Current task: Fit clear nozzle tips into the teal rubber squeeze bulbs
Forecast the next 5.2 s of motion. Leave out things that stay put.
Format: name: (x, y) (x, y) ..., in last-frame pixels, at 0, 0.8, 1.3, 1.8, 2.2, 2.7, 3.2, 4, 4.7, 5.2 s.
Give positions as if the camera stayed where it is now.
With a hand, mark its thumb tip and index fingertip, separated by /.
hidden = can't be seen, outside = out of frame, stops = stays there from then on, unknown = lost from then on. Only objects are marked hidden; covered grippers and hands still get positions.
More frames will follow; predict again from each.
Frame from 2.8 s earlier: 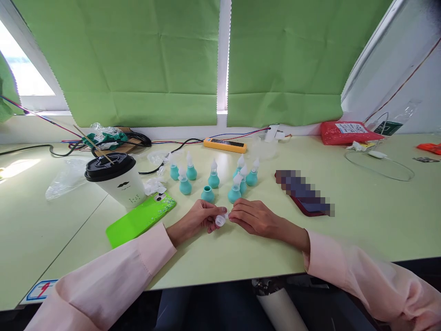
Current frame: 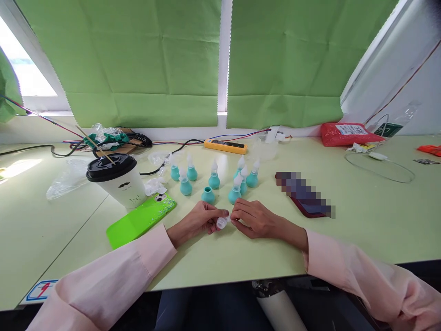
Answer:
teal rubber bulb: (234, 196) (234, 196) (234, 196) (234, 196) (234, 196) (234, 196) (234, 196) (234, 196) (237, 195) (248, 205)
clear plastic nozzle base: (222, 222) (221, 220) (220, 218) (222, 219) (222, 218) (222, 218) (223, 213) stops
translucent pointed nozzle tip: (238, 180) (238, 180) (238, 180) (238, 180) (238, 180) (238, 180) (238, 180) (238, 180) (239, 180) (247, 198)
clear plastic nozzle base: (236, 188) (236, 188) (236, 188) (236, 188) (236, 188) (236, 188) (236, 188) (236, 188) (238, 187) (235, 199)
left hand: (230, 213)/(224, 225) (228, 209)/(227, 220) (226, 209)/(224, 220) (228, 208)/(226, 221) (227, 206)/(225, 220) (226, 207)/(224, 219) (227, 210)/(223, 210) (225, 212)/(222, 203) (222, 208)/(221, 204) (223, 215)/(219, 210)
right hand: (234, 220)/(234, 222) (232, 220)/(231, 220) (232, 217)/(231, 216) (234, 212)/(232, 214) (235, 210)/(233, 211) (235, 209)/(234, 210) (237, 204)/(235, 204) (245, 203)/(244, 206) (237, 191)/(239, 190) (243, 207)/(246, 199)

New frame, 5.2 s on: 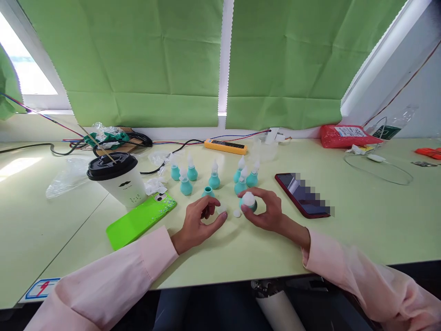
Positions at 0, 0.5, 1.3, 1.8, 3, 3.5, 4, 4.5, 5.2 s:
teal rubber bulb: (208, 192) (208, 192) (208, 192) (208, 192) (214, 189) (226, 189) stops
teal rubber bulb: (249, 204) (247, 216) (251, 212) (254, 209) (255, 199) (258, 196) (255, 198) (251, 203) (247, 205)
translucent pointed nozzle tip: (248, 198) (225, 213) (211, 197) (198, 187) hidden hidden hidden hidden hidden
clear plastic nozzle base: (236, 199) (233, 214) (236, 206) (239, 201) (238, 192) (243, 189) (239, 191) (236, 198) (234, 202)
left hand: (224, 214)/(220, 209) (221, 204)/(222, 225) (207, 185)/(209, 207) (201, 186)/(201, 185) (221, 199)/(230, 194) (227, 194)/(230, 185) (228, 188)/(221, 185) (240, 198)/(239, 194) (234, 204)/(234, 205)
right hand: (243, 206)/(247, 198) (237, 219)/(236, 213) (238, 212)/(240, 206) (240, 208)/(242, 202) (239, 200)/(242, 192) (243, 196)/(246, 189) (240, 199)/(243, 191) (236, 203)/(239, 197) (236, 204)/(236, 199)

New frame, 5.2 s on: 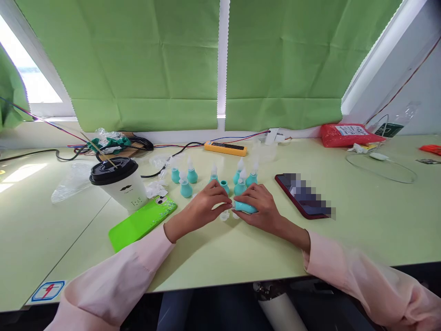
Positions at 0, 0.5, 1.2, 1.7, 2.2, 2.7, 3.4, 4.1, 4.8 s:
teal rubber bulb: (245, 207) (244, 206) (247, 200) (245, 202) (243, 214) (242, 220) (245, 203) (243, 199) (243, 199)
teal rubber bulb: (240, 189) (240, 189) (240, 189) (240, 189) (240, 189) (240, 189) (240, 189) (238, 191) (251, 197)
clear plastic nozzle base: (232, 204) (231, 202) (235, 194) (232, 197) (229, 210) (227, 212) (213, 200) (213, 199) hidden
translucent pointed nozzle tip: (243, 174) (243, 174) (243, 174) (243, 174) (243, 174) (243, 174) (243, 174) (243, 175) (253, 190)
left hand: (232, 206)/(232, 207) (229, 202)/(227, 205) (215, 192)/(215, 196) (216, 194)/(217, 198) (237, 208)/(227, 219) (229, 197)/(219, 216) (218, 201)/(210, 200) (217, 203)/(211, 196) (219, 196)/(218, 195)
right hand: (235, 206)/(235, 201) (239, 203)/(235, 200) (236, 201)/(240, 193) (235, 205)/(238, 196) (236, 214)/(235, 212) (237, 221)/(234, 222) (246, 199)/(244, 195) (244, 190)/(247, 183) (249, 197)/(248, 189)

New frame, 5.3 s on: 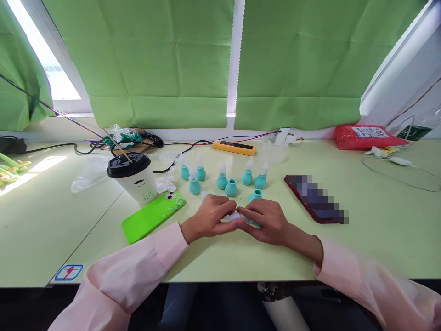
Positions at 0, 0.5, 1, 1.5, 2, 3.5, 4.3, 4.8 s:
teal rubber bulb: (254, 222) (253, 224) (258, 220) (248, 231) (248, 227) (254, 226) (255, 225) (275, 191)
translucent pointed nozzle tip: (234, 217) (229, 211) (219, 206) hidden hidden (202, 207) (202, 207) hidden
clear plastic nozzle base: hidden (238, 220) (245, 213) (242, 209) (244, 206) (241, 224) (241, 223) (231, 196)
left hand: (242, 219)/(231, 221) (237, 195)/(223, 213) (224, 196)/(213, 203) (242, 217)/(234, 213) (237, 211)/(243, 204) (243, 215)/(228, 228) (240, 210)/(229, 228) (229, 191)/(230, 199)
right hand: (240, 223)/(238, 214) (239, 226)/(236, 216) (245, 220)/(244, 217) (238, 223)/(234, 215) (241, 217)/(235, 206) (242, 229)/(240, 229) (242, 232)/(242, 231) (266, 183)/(264, 183)

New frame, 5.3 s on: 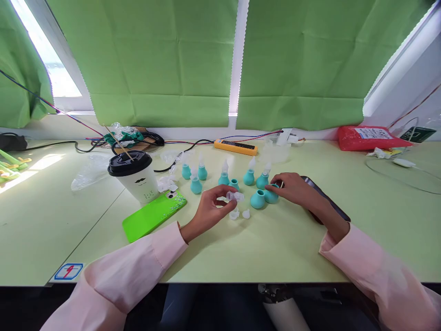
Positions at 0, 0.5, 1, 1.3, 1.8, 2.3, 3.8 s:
clear plastic nozzle base: (234, 197) (246, 203) (247, 205) (253, 207) (252, 203) (253, 205) (251, 207)
left hand: (238, 202)/(238, 194) (246, 209)/(249, 197) (248, 212)/(249, 199) (243, 210)/(252, 207) (243, 211)/(248, 208) (242, 210)/(246, 212) (242, 211)/(248, 209)
right hand: (266, 185)/(272, 188) (255, 208)/(253, 187) (249, 211)/(246, 202) (250, 215)/(246, 207) (249, 211)/(246, 204) (250, 213)/(247, 208) (250, 216)/(245, 212)

